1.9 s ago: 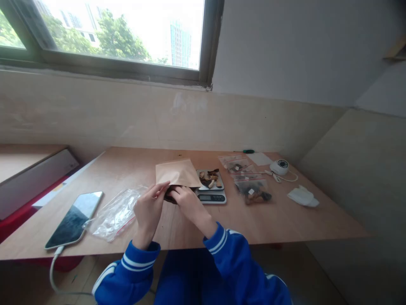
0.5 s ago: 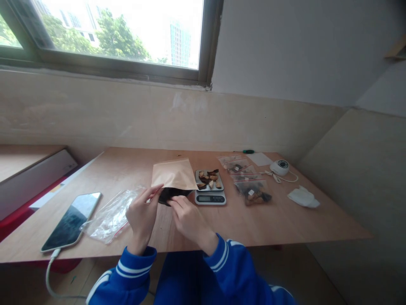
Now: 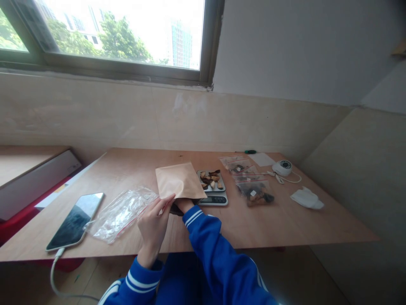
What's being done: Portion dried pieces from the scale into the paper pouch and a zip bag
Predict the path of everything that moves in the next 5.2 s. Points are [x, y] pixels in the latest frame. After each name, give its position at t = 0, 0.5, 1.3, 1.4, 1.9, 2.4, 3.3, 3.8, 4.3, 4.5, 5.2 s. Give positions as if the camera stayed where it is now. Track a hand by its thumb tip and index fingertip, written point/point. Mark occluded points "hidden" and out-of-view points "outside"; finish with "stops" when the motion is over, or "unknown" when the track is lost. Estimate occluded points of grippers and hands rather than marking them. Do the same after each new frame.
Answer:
left hand: [170, 201]/[172, 196] [168, 198]/[169, 193] [166, 189]/[167, 186] [165, 188]/[165, 185] [163, 191]/[164, 187] [164, 191]/[164, 187] [170, 196]/[171, 192] [162, 192]/[163, 188] stops

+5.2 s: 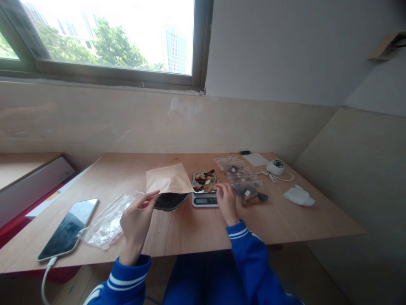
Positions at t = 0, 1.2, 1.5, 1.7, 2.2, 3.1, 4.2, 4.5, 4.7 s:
brown paper pouch: [169, 182] [167, 173] stops
clear zip bag with red seal: hidden [142, 207] [150, 212] [156, 212] [175, 211] [165, 197] [178, 193] stops
long dark dried slice: hidden hidden [218, 183] [227, 185] [235, 209] stops
left hand: [157, 196]/[156, 192] [135, 220]/[135, 217] [144, 222]/[142, 219] [151, 224]/[147, 217] [172, 226]/[168, 221] [171, 209]/[168, 213] [171, 195]/[171, 195] [172, 194]/[173, 196] [173, 194]/[174, 196]
right hand: [218, 189]/[215, 186] [224, 190]/[221, 183] [218, 182]/[217, 177] [227, 188]/[226, 183] [211, 216]/[207, 209] [222, 219]/[217, 216] [207, 189]/[205, 184] [210, 183]/[208, 178] [197, 182]/[196, 176]

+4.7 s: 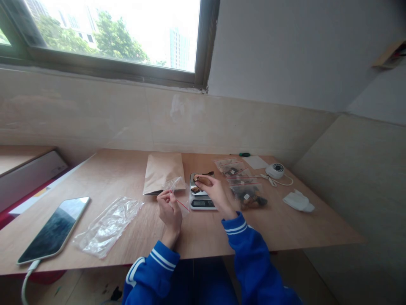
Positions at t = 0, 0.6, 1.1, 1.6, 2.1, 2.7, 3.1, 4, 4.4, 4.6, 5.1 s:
clear zip bag with red seal: [176, 194] [175, 194] [175, 195] [176, 195] [175, 196] hidden hidden [174, 196] [174, 197] [176, 197] [183, 216]
pile of dried brown and cream pieces: [203, 181] [200, 181] [203, 183] [206, 180] [177, 201] hidden hidden [177, 197] [178, 198] [179, 199] [179, 227]
right hand: [195, 183]/[194, 177] [196, 183]/[196, 176] [201, 188]/[199, 184] [204, 179]/[202, 175] [193, 184]/[189, 178] [203, 178]/[201, 179] [191, 178]/[187, 181] [196, 182]/[194, 180] [189, 186]/[185, 180] [198, 188]/[191, 182] [202, 196]/[199, 196]

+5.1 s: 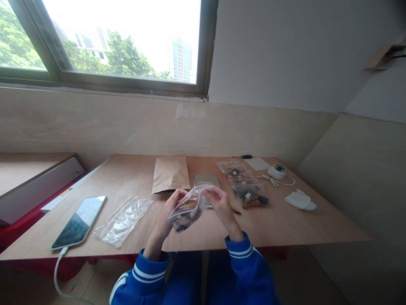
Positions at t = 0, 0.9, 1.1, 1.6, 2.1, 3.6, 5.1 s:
clear zip bag with red seal: [188, 209] [207, 219] [207, 216] [206, 217] [210, 221] [194, 218] [190, 225]
pile of dried brown and cream pieces: [185, 218] [202, 225] [203, 219] [200, 220] [207, 223] [192, 219] [188, 227]
right hand: [204, 191]/[202, 192] [226, 204]/[220, 203] [226, 206]/[223, 206] [226, 206]/[220, 207] [218, 210]/[216, 199] [190, 208]/[190, 211] [196, 209]/[195, 214]

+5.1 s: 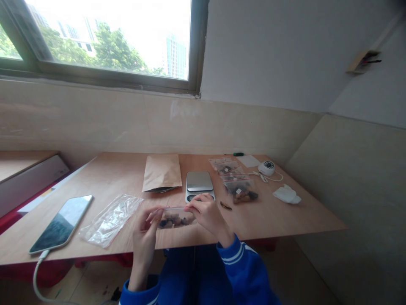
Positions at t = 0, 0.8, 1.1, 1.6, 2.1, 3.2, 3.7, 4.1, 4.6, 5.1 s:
brown paper pouch: [162, 173] [162, 173] [162, 173] [162, 173] [164, 172] [168, 179] [171, 188] [170, 184] [172, 177] [168, 169]
clear zip bag with red seal: [178, 219] [185, 216] [221, 215] [247, 203] [246, 198] stops
pile of dried brown and cream pieces: [176, 222] [184, 220] [223, 218] [246, 208] [247, 200] stops
long dark dried slice: [226, 206] [226, 206] [226, 206] [226, 206] [225, 204] [200, 180] [200, 180] [200, 180] [200, 180] hidden
handful of dried brown pieces: hidden hidden hidden hidden hidden hidden hidden hidden [167, 188] [199, 169]
left hand: [164, 211]/[163, 211] [163, 204]/[165, 207] [188, 208]/[194, 210] [174, 208]/[180, 211] [155, 194]/[156, 183] [160, 180]/[160, 176] [171, 205]/[173, 196] [166, 193]/[168, 185] [164, 176]/[166, 173] [161, 161]/[159, 162]
right hand: [187, 206]/[186, 210] [202, 204]/[195, 204] [236, 196]/[236, 196] [250, 204]/[259, 198] [226, 204]/[223, 202] [174, 195]/[168, 193] [159, 206]/[158, 201] unknown

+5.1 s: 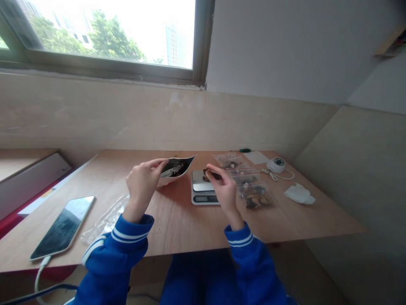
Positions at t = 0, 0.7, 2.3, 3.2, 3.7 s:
brown paper pouch: [173, 170] [174, 173] [175, 184] [175, 171] [176, 172]
handful of dried brown pieces: [213, 175] [206, 180] [207, 184] stops
left hand: [165, 161]/[163, 161] [164, 165]/[162, 165] [168, 192]/[168, 184] [165, 167]/[163, 165] [165, 169]/[162, 166]
right hand: [210, 176]/[207, 166] [206, 185]/[207, 172] [170, 192]/[161, 191] [209, 181]/[202, 176] [209, 173]/[204, 168]

